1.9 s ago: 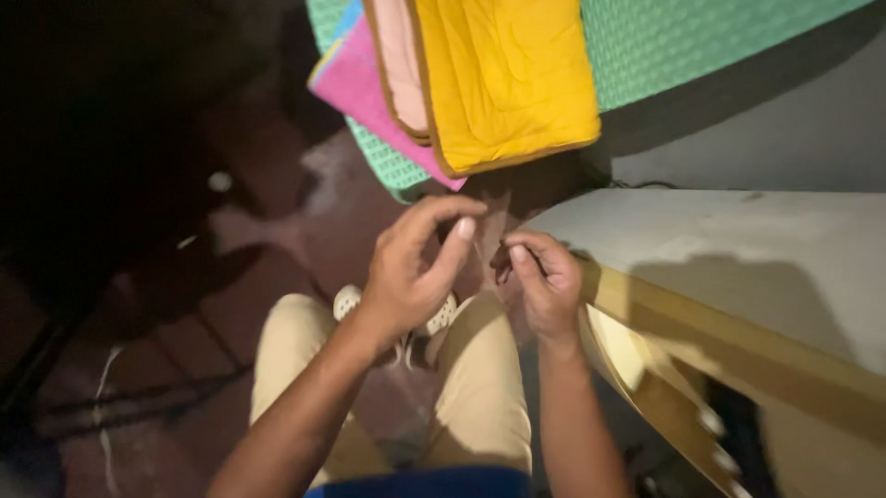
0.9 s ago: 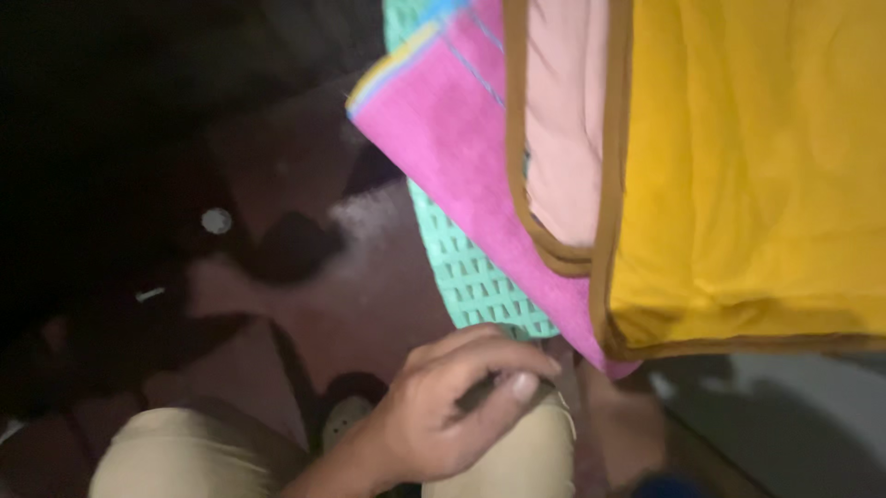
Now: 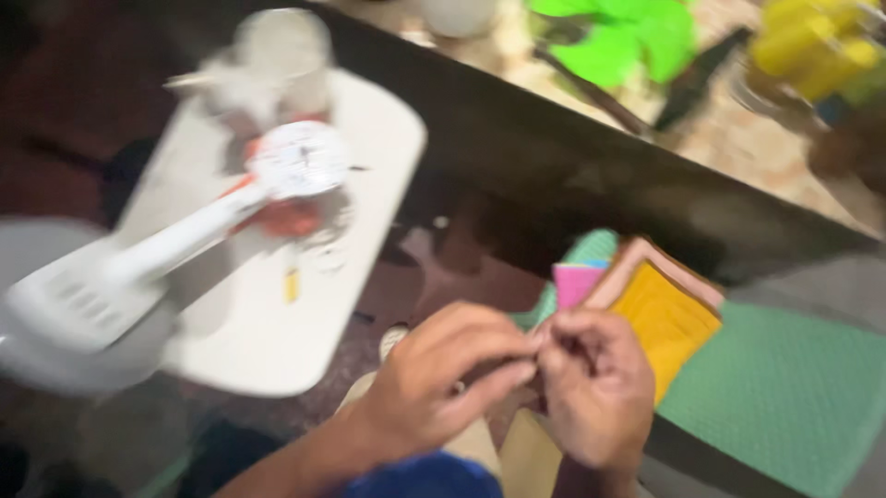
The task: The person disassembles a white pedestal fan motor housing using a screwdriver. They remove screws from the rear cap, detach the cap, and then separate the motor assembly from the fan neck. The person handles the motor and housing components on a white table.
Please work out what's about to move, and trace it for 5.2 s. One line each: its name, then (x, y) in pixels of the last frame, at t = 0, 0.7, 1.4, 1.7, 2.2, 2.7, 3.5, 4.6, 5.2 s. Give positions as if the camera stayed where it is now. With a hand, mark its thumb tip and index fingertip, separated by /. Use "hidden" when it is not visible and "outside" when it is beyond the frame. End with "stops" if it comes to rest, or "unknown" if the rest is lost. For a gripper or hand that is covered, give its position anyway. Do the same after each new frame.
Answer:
yellow-handled screwdriver: (292, 278) (292, 278) (292, 278) (292, 278) (295, 178) (284, 179) outside outside outside
left hand: (524, 373)/(526, 338) (377, 130)/(394, 130) (369, 161)/(377, 163) (359, 185)/(353, 183) (367, 235)/(357, 232) (351, 241)/(348, 232) (422, 100)/(415, 116) (419, 137)/(394, 122) (422, 128)/(392, 117)
right hand: (547, 344)/(560, 318) (376, 125)/(374, 106) (385, 96)/(382, 90) (387, 104)/(382, 99) (393, 100)/(390, 93) (398, 94)/(398, 85) (465, 92)/(461, 89) (405, 67)/(403, 65) (405, 62)/(400, 61)

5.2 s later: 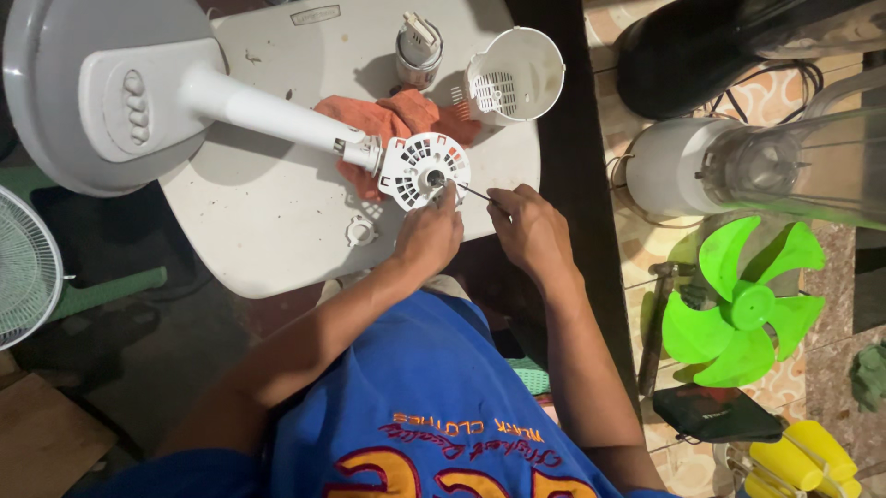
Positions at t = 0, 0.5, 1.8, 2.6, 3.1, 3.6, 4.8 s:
yellow-handled screwdriver: (489, 201) (472, 190) (465, 191) (462, 190) (462, 186) stops
left hand: (458, 218)/(449, 183) (451, 225)/(449, 191) (451, 231)/(450, 192) (452, 229)/(457, 189) (438, 208)/(426, 196) (434, 194)/(436, 146) (433, 192)/(435, 144)
right hand: (492, 207)/(491, 194) (485, 200)/(479, 187) (484, 203)/(474, 196) (473, 190)/(476, 175) (476, 193)/(477, 186) (478, 183)/(484, 181) (474, 176)/(498, 183)

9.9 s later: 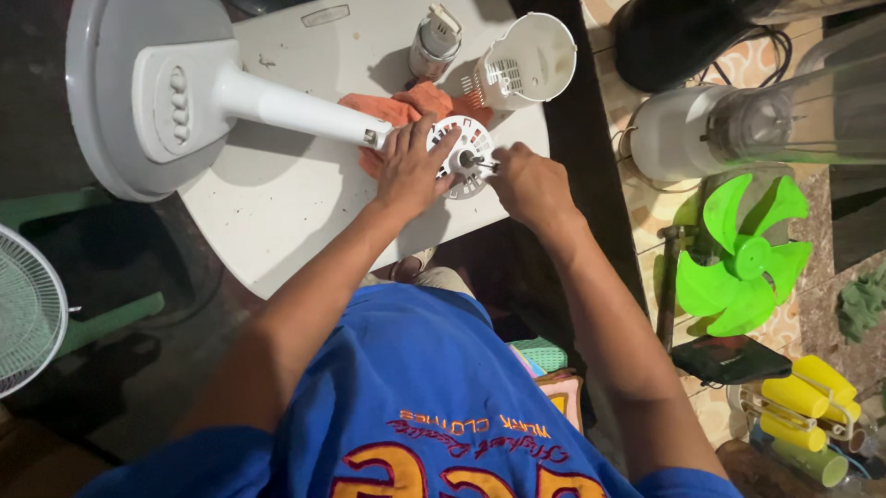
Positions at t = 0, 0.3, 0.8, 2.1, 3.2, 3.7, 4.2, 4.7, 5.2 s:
white pedestal fan body with motor: (274, 105) (267, 108) (260, 112) (266, 101) (241, 91) (247, 71) (275, 35) (267, 58) (260, 76)
yellow-handled screwdriver: (490, 166) (477, 167) (475, 171) (512, 210) (478, 155) (460, 151) (421, 143) (278, 112) (278, 112)
left hand: (453, 180)/(457, 130) (448, 194)/(437, 115) (444, 192)/(429, 114) (431, 163)/(424, 106) (367, 161)/(380, 118) (369, 137)/(387, 101) (341, 65)/(340, 11) (287, 54)/(288, 7) (301, 94)/(280, 31)
right hand: (493, 174)/(501, 170) (493, 174)/(496, 176) (485, 172)/(493, 173) (517, 208)/(523, 204) (461, 170)/(469, 153) (441, 169)/(444, 130) (426, 115)/(455, 2) (349, 95)/outside (300, 93)/outside

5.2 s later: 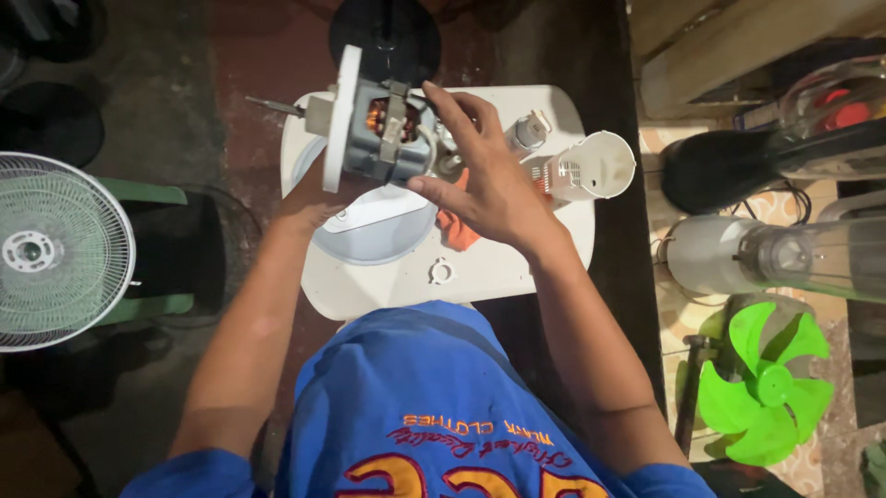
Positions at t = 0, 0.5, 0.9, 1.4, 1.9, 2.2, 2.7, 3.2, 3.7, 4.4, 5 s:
white pedestal fan body with motor: (371, 160) (344, 152) (300, 148) (251, 151) (251, 151) (251, 151) (251, 151) (251, 151) (301, 122) (326, 155) (325, 148)
white plastic motor cover: (594, 167) (594, 167) (564, 157) (527, 191) (406, 189) (381, 189) (482, 203) (464, 148) (411, 97) (390, 79) (423, 84)
left hand: (397, 179)/(393, 129) (263, 147)/(264, 115) (176, 110)/(151, 75) (358, 190)/(360, 166) (445, 274)/(431, 202) (446, 289)/(431, 262) (468, 278)/(458, 265) (373, 183)/(364, 158) (344, 89)/(283, 29) (350, 96)/(295, 30) (332, 60)/(333, 29)
right hand: (411, 189)/(432, 85) (595, 189)/(602, 173) (557, 191)/(615, 143) (543, 212)/(544, 203) (480, 240)/(480, 218) (535, 232)/(555, 154) (584, 242)/(541, 196) (523, 197)/(548, 127) (451, 170)/(500, 73) (437, 157)/(485, 53) (474, 159)/(524, 58)

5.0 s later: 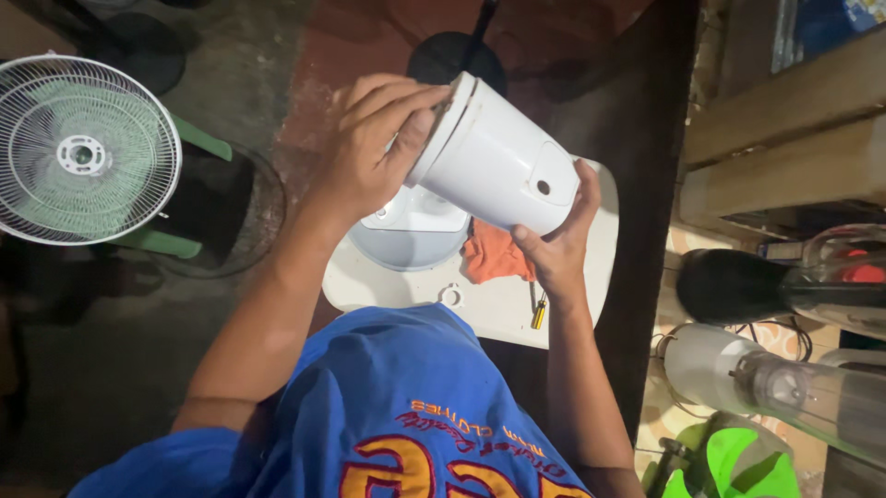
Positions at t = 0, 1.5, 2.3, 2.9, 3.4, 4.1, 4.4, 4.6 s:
white pedestal fan body with motor: (413, 191) (410, 188) (423, 192) (432, 191) (442, 193) (427, 207) (421, 213) (421, 214)
white plastic motor cover: (501, 163) (540, 172) (549, 183) (552, 178) (549, 177) (561, 187) (567, 190) (573, 187)
left hand: (429, 116)/(438, 92) (467, 132)/(478, 99) (474, 144)/(487, 105) (475, 237)/(495, 105) (489, 233)/(486, 112) (486, 214)/(505, 104) (488, 220)/(493, 136) (495, 224)/(495, 149)
right hand: (513, 231)/(582, 162) (550, 238)/(621, 177) (529, 247)/(624, 195) (528, 238)/(624, 202) (529, 240)/(621, 175) (584, 248)/(627, 174) (596, 248)/(634, 177) (604, 245)/(639, 179)

